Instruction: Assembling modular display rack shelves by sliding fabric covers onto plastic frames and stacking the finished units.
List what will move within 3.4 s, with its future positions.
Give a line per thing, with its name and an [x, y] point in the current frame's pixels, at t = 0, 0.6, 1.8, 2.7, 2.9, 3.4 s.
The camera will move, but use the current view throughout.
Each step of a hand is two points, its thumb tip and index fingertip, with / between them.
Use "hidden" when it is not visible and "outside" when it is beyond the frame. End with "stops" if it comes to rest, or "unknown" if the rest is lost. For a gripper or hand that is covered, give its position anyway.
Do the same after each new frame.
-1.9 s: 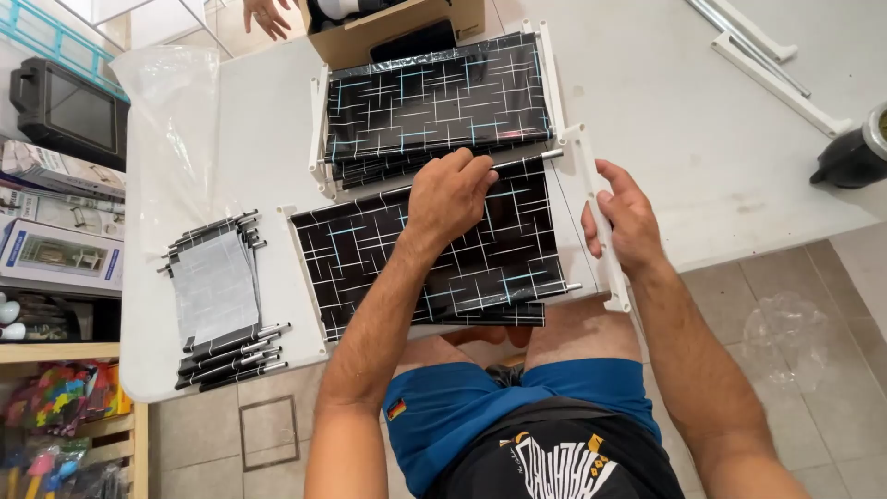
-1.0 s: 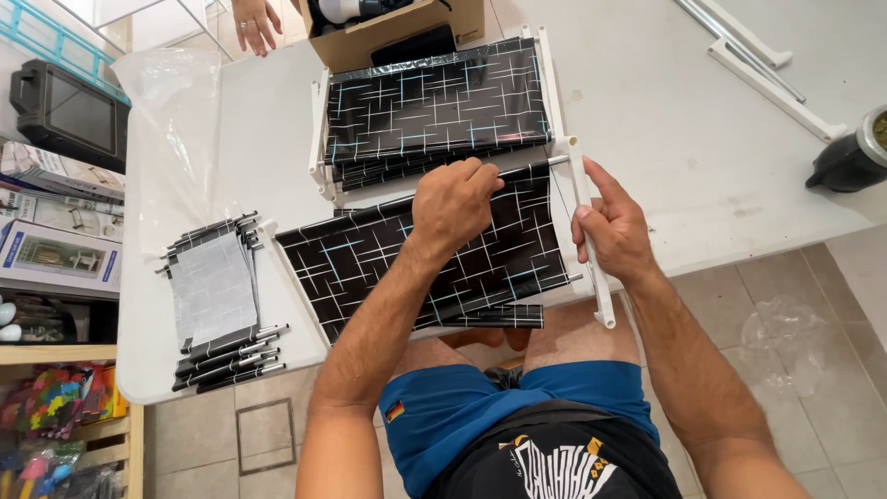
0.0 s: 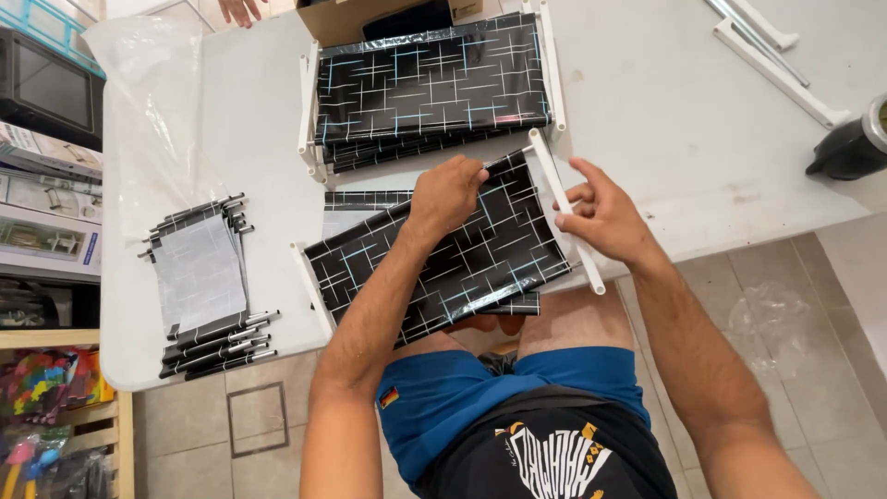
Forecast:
black patterned fabric shelf panel: [437, 249] [427, 262] [418, 252] [423, 237] [411, 245] [408, 240]
white plastic side bracket: [567, 211] [552, 217] [545, 210] [548, 201] [535, 199] [526, 202]
left hand: [484, 174]/[475, 179] [549, 282]/[552, 276] [551, 269]/[550, 272] [550, 276]/[546, 279] [546, 273]/[544, 273] [148, 173]/[195, 162]
right hand: [560, 225]/[578, 159] [563, 258]/[566, 211] [562, 236]/[552, 205] [555, 249]/[556, 207] [545, 244]/[544, 204] [676, 46]/[645, 61]

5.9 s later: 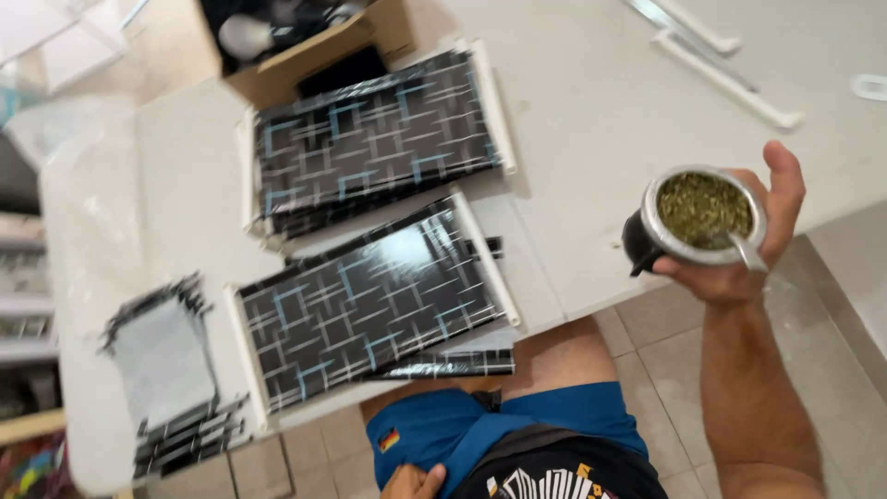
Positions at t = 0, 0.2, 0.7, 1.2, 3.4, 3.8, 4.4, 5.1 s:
black mate cup with metal straw: [696, 222] [578, 273] [432, 424] [423, 448] hidden outside [577, 2] [577, 2]
left hand: [446, 463]/[412, 496] [444, 456]/outside [453, 457]/outside [450, 457]/outside unknown
right hand: [650, 257]/[772, 151] [556, 331]/[650, 190] [526, 329]/[451, 339] [546, 331]/[456, 350] unknown

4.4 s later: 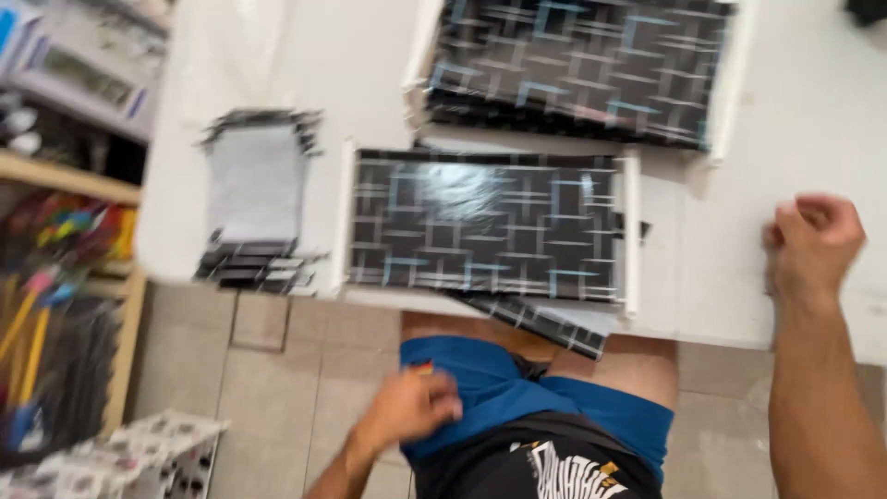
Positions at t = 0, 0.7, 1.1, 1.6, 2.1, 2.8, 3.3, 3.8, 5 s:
black patterned fabric shelf panel: [485, 226] [479, 227] [541, 244] [603, 173] [559, 80] [617, 97] [610, 98] stops
white plastic side bracket: [632, 233] [641, 248] [773, 241] [869, 252] [587, 242] [575, 210] stops
left hand: [458, 409]/[449, 404] [322, 254]/[316, 241] [335, 286]/[354, 253] [343, 215]/[319, 169] [474, 190]/[470, 162] [513, 192]/[504, 193] stops
right hand: [785, 204]/[802, 203] [615, 274]/[630, 259] [761, 290]/[729, 255] [782, 256]/[843, 238] [693, 215]/[756, 201] [658, 186]/[659, 187] stops

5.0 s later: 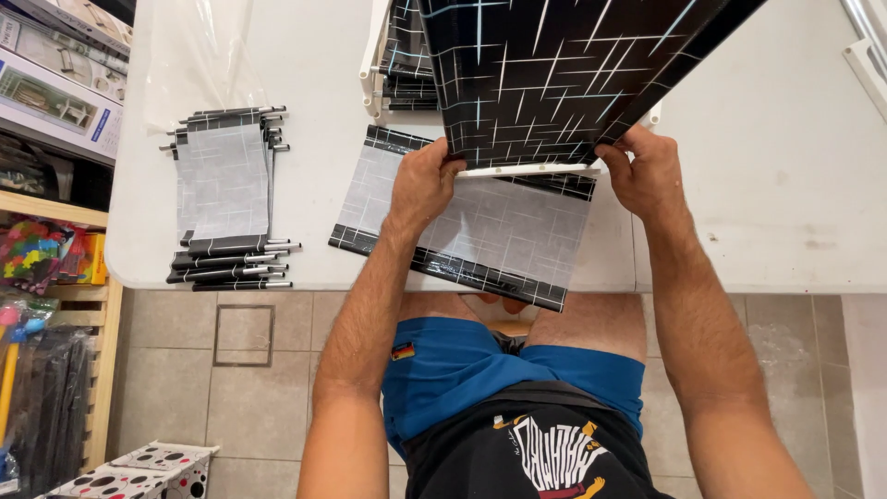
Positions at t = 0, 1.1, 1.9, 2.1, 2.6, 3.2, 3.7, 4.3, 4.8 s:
black patterned fabric shelf panel: [547, 69] [549, 70] [557, 48] [531, 21] [503, 135] [575, 203] [482, 259] [562, 206] [546, 233]
white plastic side bracket: [527, 171] [527, 171] [526, 172] [545, 176] [725, 156] [795, 193] [770, 180] [746, 168] [761, 208]
left hand: [468, 161]/[454, 164] [471, 160]/[456, 163] [470, 161]/[456, 162] [479, 172]/[465, 175] [291, 200]/[324, 170] [342, 266]/[356, 290] [331, 313]/[364, 310] [350, 270]/[374, 275] [346, 268]/[369, 294]
right hand: [597, 145]/[600, 146] [593, 143]/[597, 145] [592, 145]/[603, 144] [625, 155]/[678, 122] [676, 204]/[669, 188] [752, 221]/[748, 180] unknown

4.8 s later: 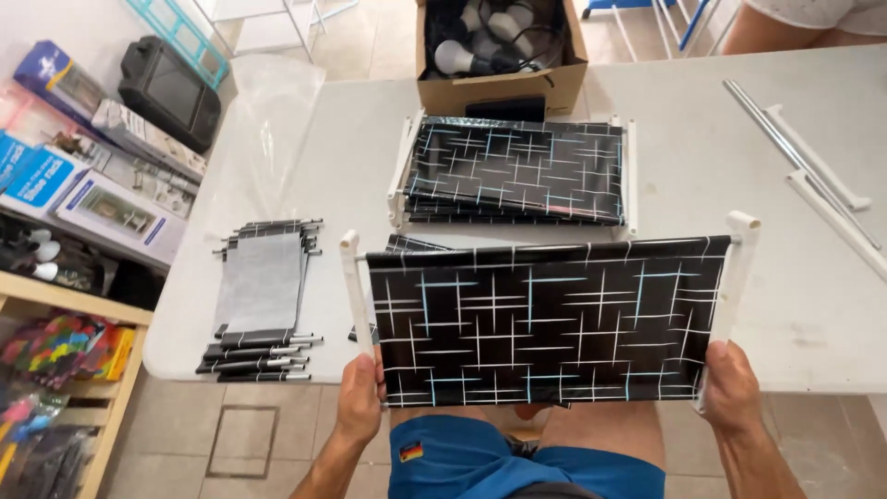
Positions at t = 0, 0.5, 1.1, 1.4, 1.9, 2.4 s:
black patterned fabric shelf panel: [543, 327] [591, 388] [608, 412] [578, 406] [552, 336] [527, 284]
white plastic side bracket: [726, 305] [777, 375] [785, 400] [759, 396] [736, 334] [695, 293]
left hand: [363, 356]/[381, 383] [305, 347]/[324, 302] [300, 338]/[320, 355] [306, 336]/[328, 349] [383, 331]/[382, 311] [406, 285]/[408, 272]
right hand: [714, 340]/[701, 355] [866, 354]/[830, 278] [882, 340]/[833, 358] [880, 348]/[831, 356] [784, 322]/[764, 283] [665, 325]/[659, 317]

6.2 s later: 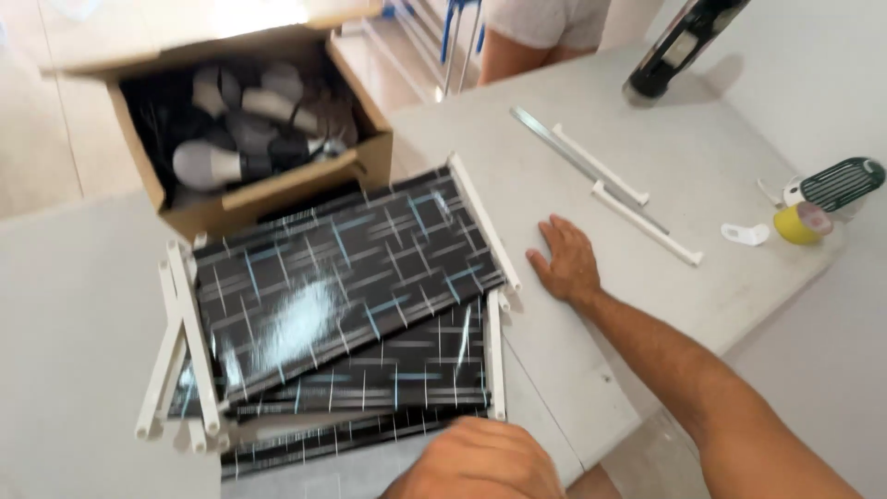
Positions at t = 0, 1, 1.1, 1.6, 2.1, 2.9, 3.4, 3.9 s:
left hand: outside/[532, 498] [581, 430]/[537, 430] [581, 430]/[536, 429] [578, 421]/[530, 425] [541, 382]/[534, 330] [489, 365]/[472, 346] [485, 367]/[474, 330] [483, 367]/[473, 329]

